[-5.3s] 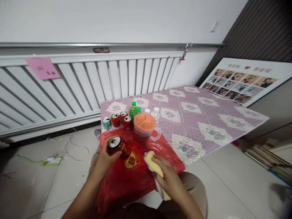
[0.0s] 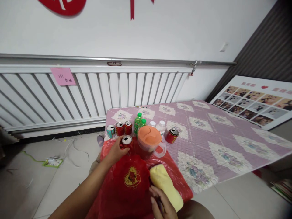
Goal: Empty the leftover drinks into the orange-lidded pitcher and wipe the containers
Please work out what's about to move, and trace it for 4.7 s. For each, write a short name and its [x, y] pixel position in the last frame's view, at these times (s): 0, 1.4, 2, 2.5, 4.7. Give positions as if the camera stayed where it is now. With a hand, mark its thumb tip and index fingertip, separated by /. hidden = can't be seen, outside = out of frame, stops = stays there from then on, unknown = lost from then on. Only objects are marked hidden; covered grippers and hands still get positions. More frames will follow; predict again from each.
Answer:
red soda can: [127, 144] [129, 170] [128, 166] [126, 165] [127, 164]
orange-lidded pitcher: [149, 142] [149, 142] [149, 142] [149, 142] [167, 165]
left hand: [128, 148]/[126, 137] [130, 178]/[127, 160] [127, 175]/[129, 157] [126, 177]/[125, 153] [128, 174]/[127, 156]
right hand: [152, 198]/[150, 187] [134, 185]/[138, 169] [144, 190]/[145, 178] [148, 190]/[149, 179] [185, 163]/[183, 167]

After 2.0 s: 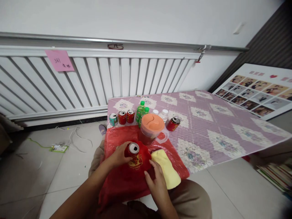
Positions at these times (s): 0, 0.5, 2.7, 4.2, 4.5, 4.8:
orange-lidded pitcher: [151, 128] [151, 128] [170, 150] [157, 152] [155, 152] [155, 151]
left hand: [131, 158]/[133, 143] [131, 160]/[129, 139] [132, 157]/[131, 142] [132, 156]/[128, 139] stops
right hand: [147, 171]/[148, 161] [151, 170]/[152, 161] [189, 147]/[187, 151] [170, 146]/[174, 152] [167, 146]/[170, 150] [165, 145]/[170, 150]

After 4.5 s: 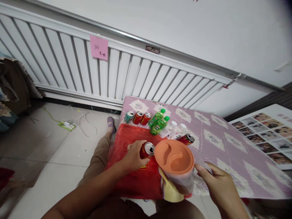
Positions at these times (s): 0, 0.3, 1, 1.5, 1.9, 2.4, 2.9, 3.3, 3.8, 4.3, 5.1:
right hand: [194, 164]/[194, 168] [192, 162]/[194, 168] [190, 159]/[192, 165] [189, 159]/[193, 166] [189, 158]/[192, 165] [188, 159]/[193, 166] [187, 159]/[193, 168] [186, 160]/[193, 169] [186, 160]/[190, 168] stops

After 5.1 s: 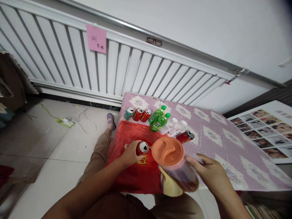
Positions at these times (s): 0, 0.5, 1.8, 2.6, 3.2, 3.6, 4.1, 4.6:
right hand: [186, 157]/[190, 164] [186, 156]/[190, 164] [185, 156]/[189, 164] [183, 155]/[187, 164] [182, 155]/[186, 162] [181, 154]/[187, 164] [180, 154]/[184, 160] [180, 152]/[184, 160]

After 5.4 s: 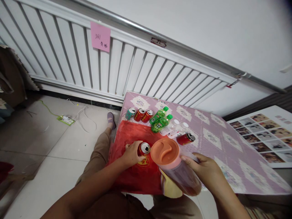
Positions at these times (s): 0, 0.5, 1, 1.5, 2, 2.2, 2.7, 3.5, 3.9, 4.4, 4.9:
orange-lidded pitcher: [175, 165] [174, 164] [175, 164] [175, 164] [175, 164] [175, 164] [175, 164] [174, 163] [173, 163] [174, 161] [187, 156]
right hand: [182, 155]/[186, 164] [182, 155]/[186, 163] [182, 155]/[188, 163] [182, 154]/[190, 164] [183, 154]/[188, 161] [182, 154]/[188, 162] [182, 154]/[187, 162] [181, 154]/[187, 162] [181, 155]/[185, 162] [191, 158]/[195, 168] [208, 160]/[210, 172]

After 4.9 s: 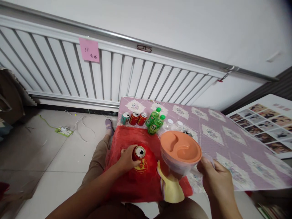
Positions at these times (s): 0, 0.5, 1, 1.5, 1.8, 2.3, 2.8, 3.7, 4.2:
orange-lidded pitcher: [178, 155] [173, 141] [165, 136] stops
yellow cloth: [171, 186] [171, 186] [171, 186] [171, 186] [169, 181] [168, 175] [155, 163] [146, 173] [145, 175]
right hand: [199, 156]/[203, 169] [188, 147]/[185, 151] [178, 141]/[173, 144] [176, 143]/[173, 143] [176, 164]/[177, 160] [168, 179]/[166, 167] [158, 160]/[159, 149] [147, 167]/[148, 155] [145, 170]/[147, 157]

